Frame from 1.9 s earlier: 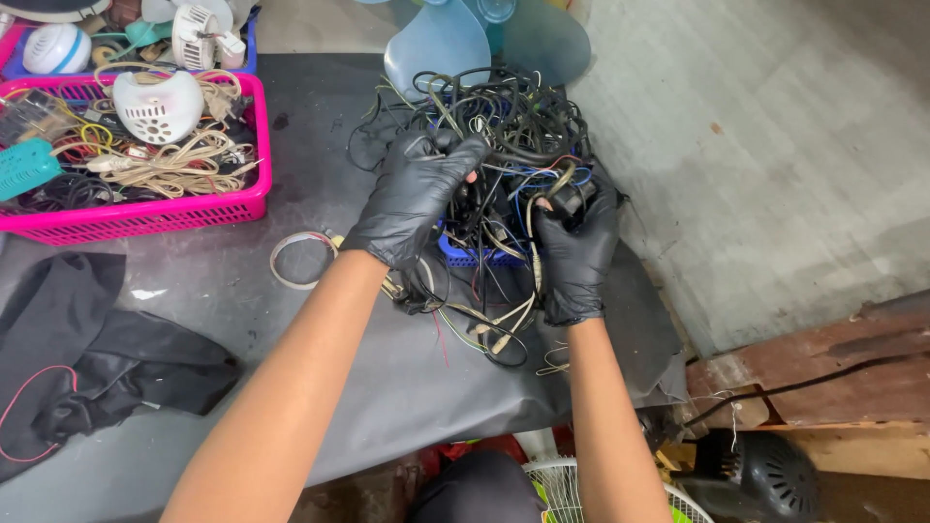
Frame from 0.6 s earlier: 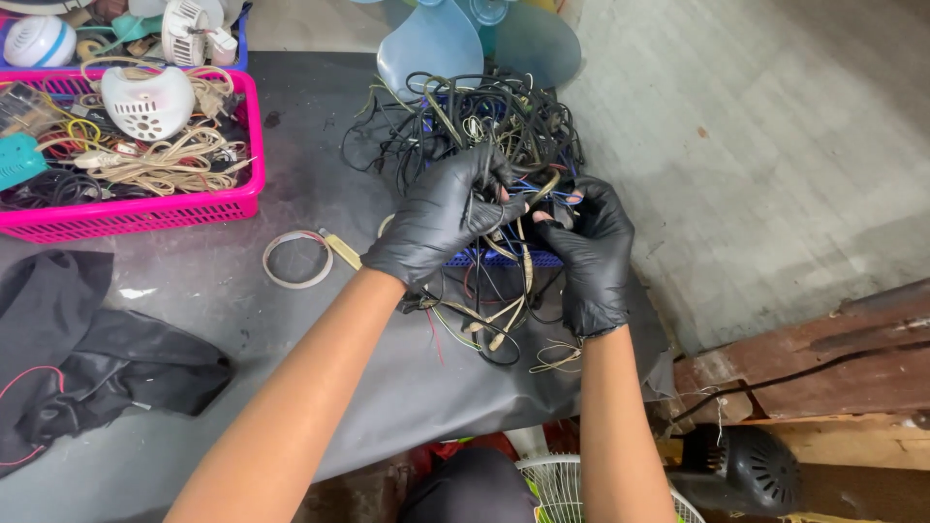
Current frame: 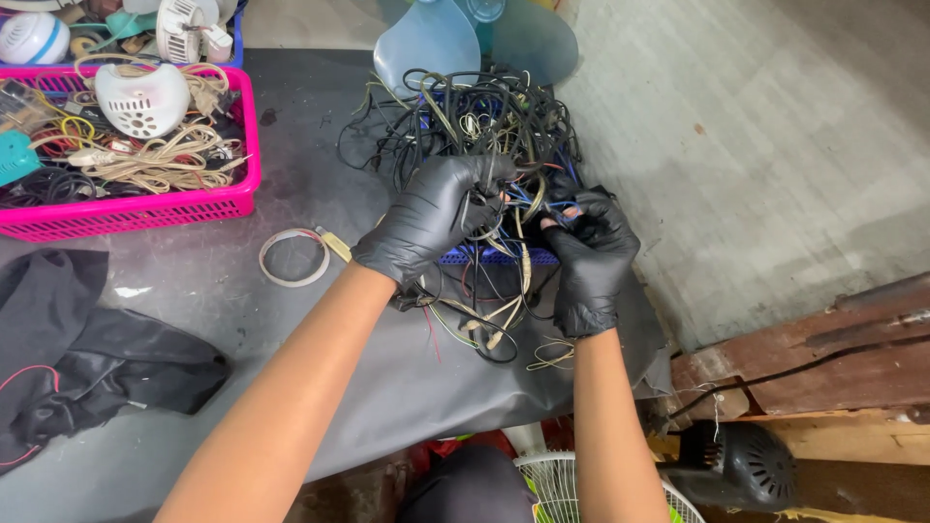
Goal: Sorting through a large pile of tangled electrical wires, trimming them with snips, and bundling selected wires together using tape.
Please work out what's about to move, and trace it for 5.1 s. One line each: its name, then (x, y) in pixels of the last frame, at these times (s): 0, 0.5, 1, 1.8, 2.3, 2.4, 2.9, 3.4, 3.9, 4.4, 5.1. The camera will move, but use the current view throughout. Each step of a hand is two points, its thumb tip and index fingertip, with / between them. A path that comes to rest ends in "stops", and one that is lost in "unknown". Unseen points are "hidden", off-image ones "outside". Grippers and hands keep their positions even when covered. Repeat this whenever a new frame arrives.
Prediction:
black power adapter with thin cord: hidden hidden hidden (542, 198) (555, 211) (559, 213) (538, 223) (536, 223) (535, 223) (522, 208) (522, 208)
thin blue wire: (538, 206) (540, 175) (537, 152) (498, 209) (500, 219) (501, 217) (488, 233) (491, 239) (493, 219) (498, 176) (507, 168)
left hand: (502, 199)/(514, 179) (503, 180)/(515, 163) (499, 151)/(497, 137) (489, 204)/(485, 185) (481, 217)/(486, 202) (483, 222)/(488, 203) (486, 246)/(467, 235) (481, 260)/(471, 240) (481, 229)/(468, 220) (484, 184)/(479, 165) (481, 166)/(478, 145)
right hand: (537, 207)/(567, 196) (555, 182)/(587, 167) (551, 156)/(578, 142) (513, 197)/(529, 181) (534, 206)/(565, 196) (540, 205)/(570, 195) (553, 218)/(557, 207) (554, 233)/(551, 208) (509, 228)/(522, 194) (508, 198)/(514, 183) (520, 182)/(531, 165)

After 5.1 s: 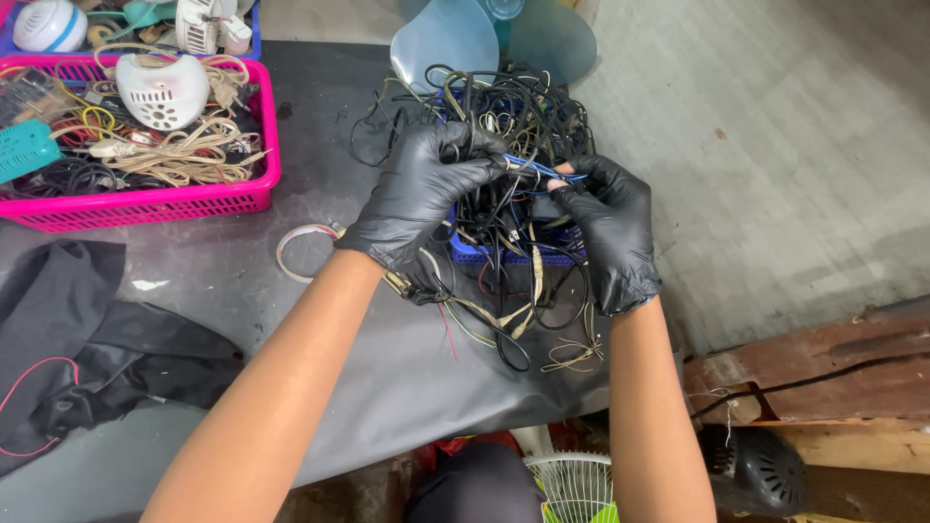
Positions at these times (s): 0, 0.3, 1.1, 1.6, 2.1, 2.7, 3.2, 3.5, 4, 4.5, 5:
black power adapter with thin cord: (546, 208) (546, 208) (546, 208) (542, 209) (555, 203) (552, 202) (557, 201) (564, 187) (562, 194) (559, 209) (576, 161)
thin blue wire: (541, 170) (536, 166) (544, 177) (533, 187) (534, 201) (502, 235) stops
left hand: (509, 167)/(507, 146) (507, 166)/(506, 143) (498, 189)/(507, 177) (497, 164)/(514, 158) (507, 190)/(518, 183) (510, 193)/(508, 185) (507, 185)/(499, 190) (512, 184)/(501, 195) (503, 170)/(498, 187) (500, 145)/(500, 162) (492, 149)/(490, 149)
right hand: (545, 184)/(556, 167) (545, 185)/(553, 169) (559, 184)/(569, 167) (548, 188)/(560, 171) (534, 205)/(564, 159) (555, 206)/(585, 185) (558, 205)/(580, 177) (554, 194)/(582, 161) (579, 181)/(599, 162) (519, 221)/(549, 166) (594, 145)/(628, 121)

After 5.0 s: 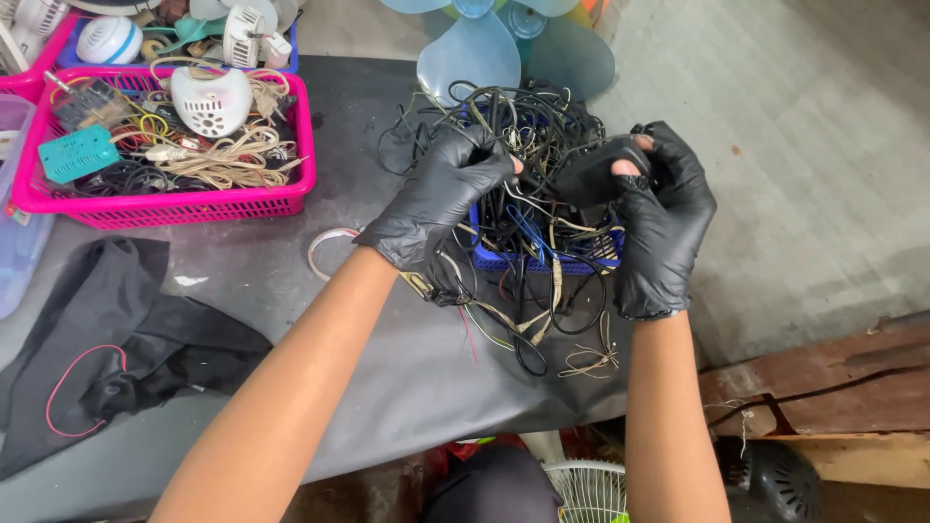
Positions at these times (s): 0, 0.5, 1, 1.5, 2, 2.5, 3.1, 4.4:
black power adapter with thin cord: (599, 173) (549, 175) (553, 178) (538, 200) (507, 210) (471, 223) (365, 193) (355, 193)
left hand: (519, 161)/(517, 160) (489, 196)/(521, 159) (505, 189)/(540, 159) (541, 193)/(567, 155) (527, 208)/(515, 113) (492, 200)/(472, 116) (390, 189)/(366, 123) (198, 281)/(210, 243)
right hand: (615, 158)/(647, 137) (565, 158)/(592, 141) (547, 180)/(590, 164) (520, 209)/(548, 169) (558, 180)/(558, 161) (554, 178)/(553, 168) (576, 197)/(581, 118) (369, 170)/(383, 176)

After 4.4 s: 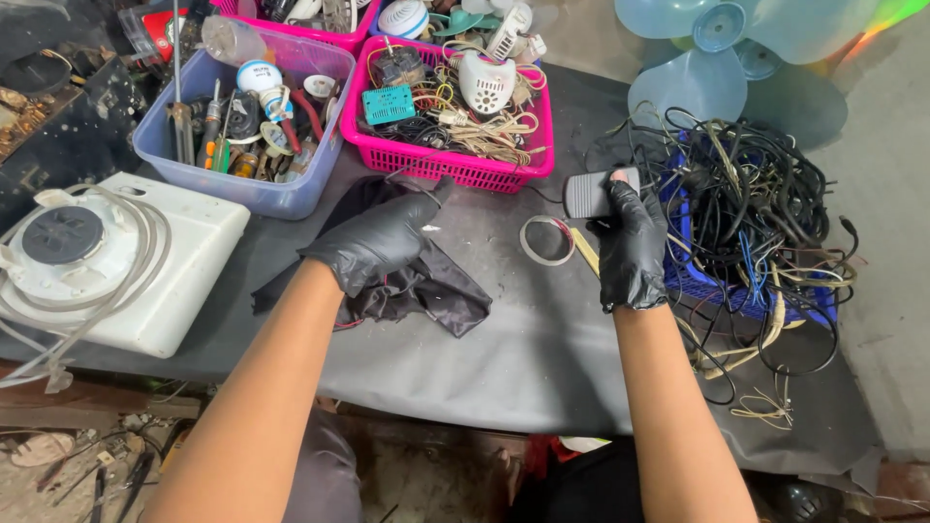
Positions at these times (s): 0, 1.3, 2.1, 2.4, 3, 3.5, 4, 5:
black power adapter with thin cord: (599, 193) (527, 224) (519, 215) (496, 192) (533, 211) (547, 234) (529, 244) (532, 250)
left hand: (461, 236)/(464, 208) (452, 212)/(425, 197) (543, 238)/(539, 176) (513, 226)/(518, 195) (547, 249)/(516, 180) (439, 219)/(442, 208) (402, 224)/(411, 209) (423, 156)/(437, 139)
right hand: (612, 176)/(615, 184) (520, 202)/(538, 183) (505, 203)/(512, 192) (559, 185)/(578, 157) (514, 213)/(517, 206) (539, 225)/(563, 190) (511, 219)/(524, 179) (497, 226)/(507, 206)

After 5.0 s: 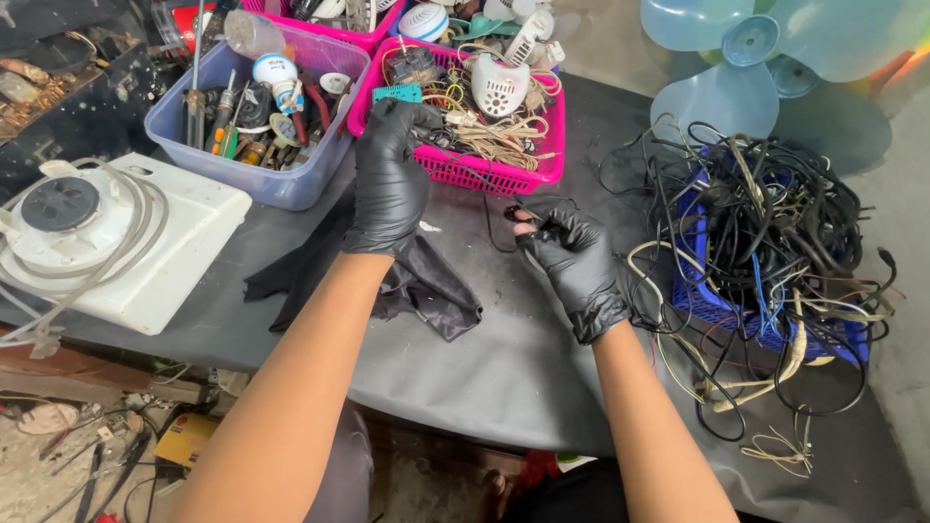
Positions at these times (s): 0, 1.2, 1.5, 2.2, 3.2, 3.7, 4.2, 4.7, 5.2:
black power adapter with thin cord: (541, 250) hidden hidden hidden (574, 237) (555, 246) (569, 247) (575, 239) (567, 246)
left hand: (434, 144)/(449, 127) (537, 193)/(541, 181) (534, 194)/(540, 183) (556, 200)/(551, 173) (541, 205)/(537, 214) (543, 223)/(554, 216) (524, 223)/(531, 217) (523, 209)/(538, 205) (544, 223)/(551, 221)
right hand: (506, 223)/(519, 203) (531, 201)/(528, 202) (519, 214)/(518, 203) (541, 199)/(531, 205) (608, 186)/(675, 157) (522, 231)/(526, 216) (553, 221)/(561, 214) (588, 201)/(600, 184) (552, 211)/(553, 212)

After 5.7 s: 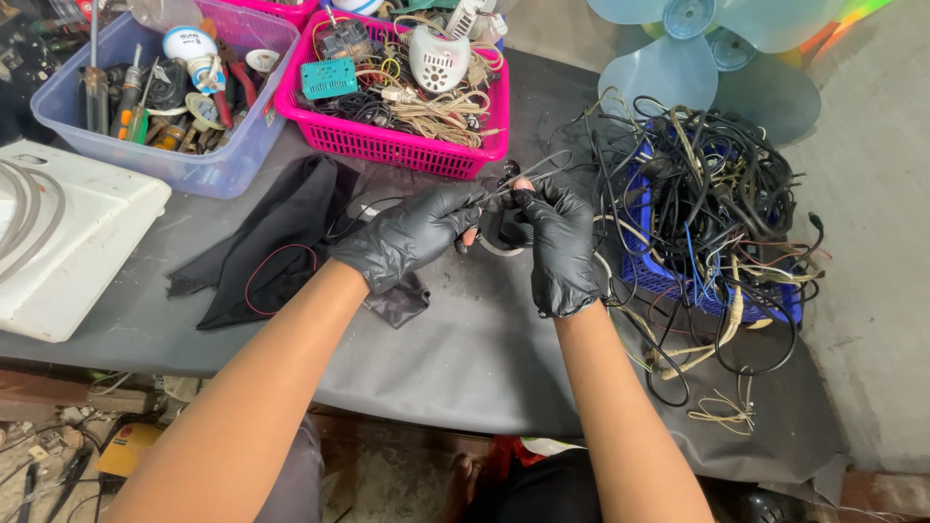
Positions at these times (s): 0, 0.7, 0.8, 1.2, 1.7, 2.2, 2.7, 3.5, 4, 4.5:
left hand: (483, 211)/(479, 231) (475, 207)/(471, 228) (481, 212)/(477, 236) (473, 194)/(473, 205) (477, 207)/(486, 226) (485, 187)/(481, 203) (482, 199)/(486, 201) (479, 196)/(487, 197) (506, 178)/(501, 165) (511, 184)/(505, 162)
right hand: (511, 185)/(512, 189) (521, 180)/(521, 182) (511, 185)/(512, 190) (507, 185)/(508, 189) (506, 193)/(510, 197) (483, 218)/(485, 154) (494, 210)/(497, 178) (512, 189)/(518, 183) (507, 181)/(498, 185) (510, 173)/(497, 186)

